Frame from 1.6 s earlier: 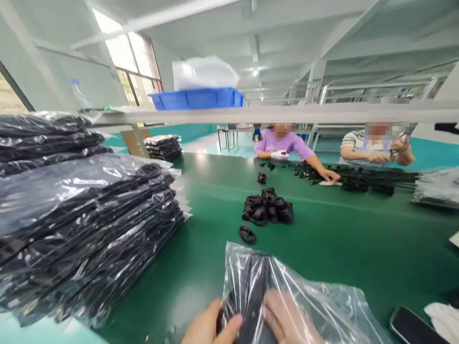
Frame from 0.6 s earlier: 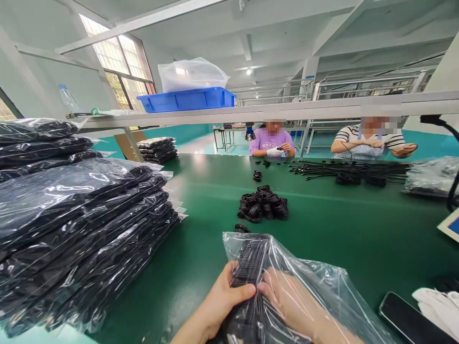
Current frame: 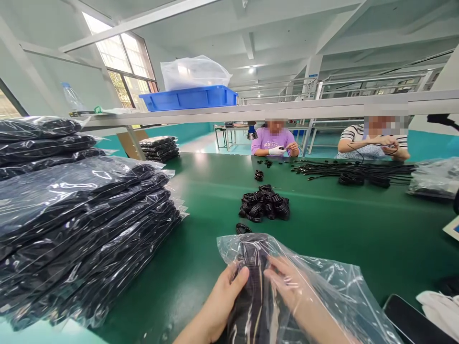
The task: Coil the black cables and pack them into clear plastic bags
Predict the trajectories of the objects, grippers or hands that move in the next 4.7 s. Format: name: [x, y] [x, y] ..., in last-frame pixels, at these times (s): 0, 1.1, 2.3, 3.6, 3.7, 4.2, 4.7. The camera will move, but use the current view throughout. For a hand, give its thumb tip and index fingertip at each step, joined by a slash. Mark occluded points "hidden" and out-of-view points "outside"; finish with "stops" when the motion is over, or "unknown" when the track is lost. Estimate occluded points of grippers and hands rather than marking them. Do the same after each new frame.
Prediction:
clear plastic bag of coiled black cables: [276, 291] [282, 316] [277, 311] [283, 319] [284, 319] [282, 317] [280, 322]
left hand: [248, 268]/[254, 261] [243, 246]/[255, 266] [266, 240]/[260, 250] [241, 307]/[240, 296] [244, 308]/[240, 290] [243, 311]/[236, 297] [242, 312]/[234, 301]
right hand: [267, 269]/[260, 259] [265, 271]/[257, 265] [238, 277]/[245, 291] [251, 288]/[246, 277] [250, 286]/[245, 277] [254, 286]/[251, 297] [252, 285]/[245, 284]

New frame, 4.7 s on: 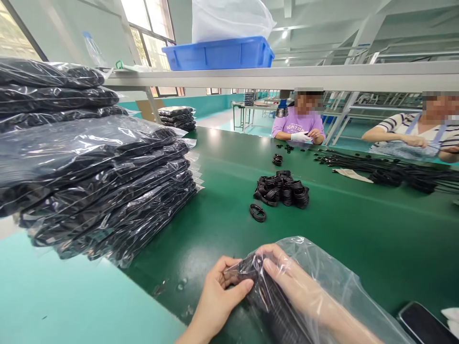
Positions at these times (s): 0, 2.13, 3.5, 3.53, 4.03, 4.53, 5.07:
clear plastic bag of coiled black cables: [290, 296] [281, 299] [276, 292] [276, 292] [271, 291] [278, 295] [277, 295]
left hand: [252, 280]/[244, 269] [282, 240]/[277, 246] [234, 247]/[240, 247] [234, 246]/[240, 247] [242, 247]/[244, 243] [252, 245]/[250, 244] [241, 240]/[247, 248]

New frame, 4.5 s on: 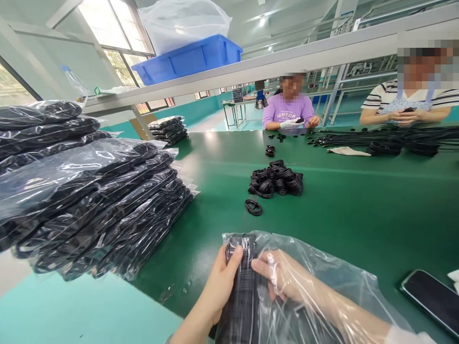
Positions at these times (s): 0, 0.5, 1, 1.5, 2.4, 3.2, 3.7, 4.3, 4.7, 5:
clear plastic bag of coiled black cables: [271, 289] [272, 288] [273, 293] [270, 288] [274, 295] [276, 254] [279, 275] [278, 283] [285, 275] [279, 270]
left hand: [241, 243]/[243, 242] [232, 241]/[241, 246] [235, 245]/[245, 248] [226, 232]/[216, 223] [253, 242]/[244, 246] [248, 265]/[251, 242] [259, 262]/[255, 260] [257, 271]/[249, 269] [253, 278]/[254, 265] [250, 280]/[252, 280]

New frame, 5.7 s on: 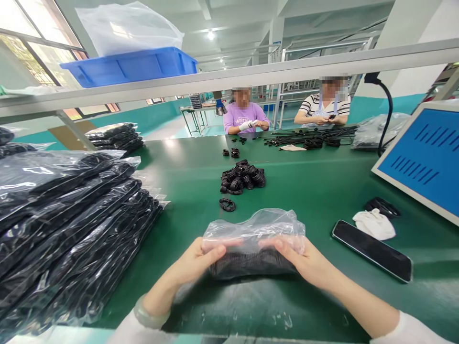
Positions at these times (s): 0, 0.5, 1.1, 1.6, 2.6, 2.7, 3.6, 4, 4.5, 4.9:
clear plastic bag of coiled black cables: [254, 248] [255, 245] [258, 251] [264, 272] [242, 276] [239, 273] [233, 267] [231, 276] [236, 277] [245, 264]
left hand: [228, 248]/[239, 243] [226, 235]/[228, 238] [236, 236]/[231, 243] [242, 234]/[238, 219] [201, 240]/[202, 262] [201, 239]/[203, 260] [210, 230]/[214, 236] [211, 228]/[210, 239] [193, 252]/[185, 239] [231, 260]/[230, 236]
right hand: [274, 242]/[259, 244] [272, 220]/[265, 231] [275, 227]/[266, 236] unknown

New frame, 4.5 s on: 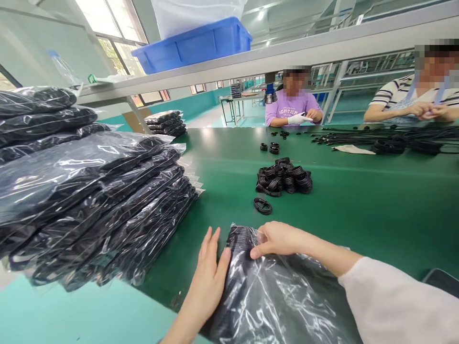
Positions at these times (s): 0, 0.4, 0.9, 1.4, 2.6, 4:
clear plastic bag of coiled black cables: [271, 289] [282, 276] [277, 260] [266, 253] stops
coiled black cable: [263, 205] [263, 205] [263, 200] [308, 233] [318, 260] [328, 269]
left hand: [226, 246]/[219, 228] [265, 265]/[266, 238] [256, 245]/[256, 222] [297, 280]/[279, 241] [346, 288]/[323, 249] [336, 277]/[328, 255]
right hand: [248, 255]/[262, 247] [270, 303]/[264, 250] [271, 210]/[267, 209] [317, 239]/[317, 248] [325, 272]/[323, 277] [338, 251]/[324, 264]

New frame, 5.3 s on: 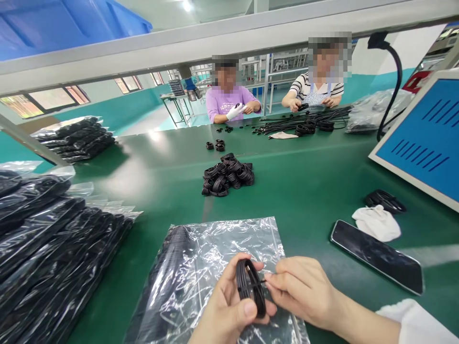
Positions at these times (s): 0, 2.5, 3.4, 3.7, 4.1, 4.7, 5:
coiled black cable: hidden [251, 202] [241, 247] [238, 246] [242, 253] [239, 254] [237, 251]
coiled black cable: hidden [237, 205] [222, 231] stops
coiled black cable: hidden [227, 198] [230, 208] stops
left hand: [258, 304]/[250, 258] [232, 266]/[226, 237] [240, 248]/[244, 230] [246, 256]/[242, 227] [255, 266]/[245, 232] [251, 268]/[247, 234] [249, 259]/[243, 234]
right hand: [272, 282]/[273, 290] [252, 206]/[237, 193] [242, 269]/[242, 225] [252, 250]/[244, 235] [254, 253]/[252, 259] [250, 263]/[251, 268] [249, 257]/[254, 264]

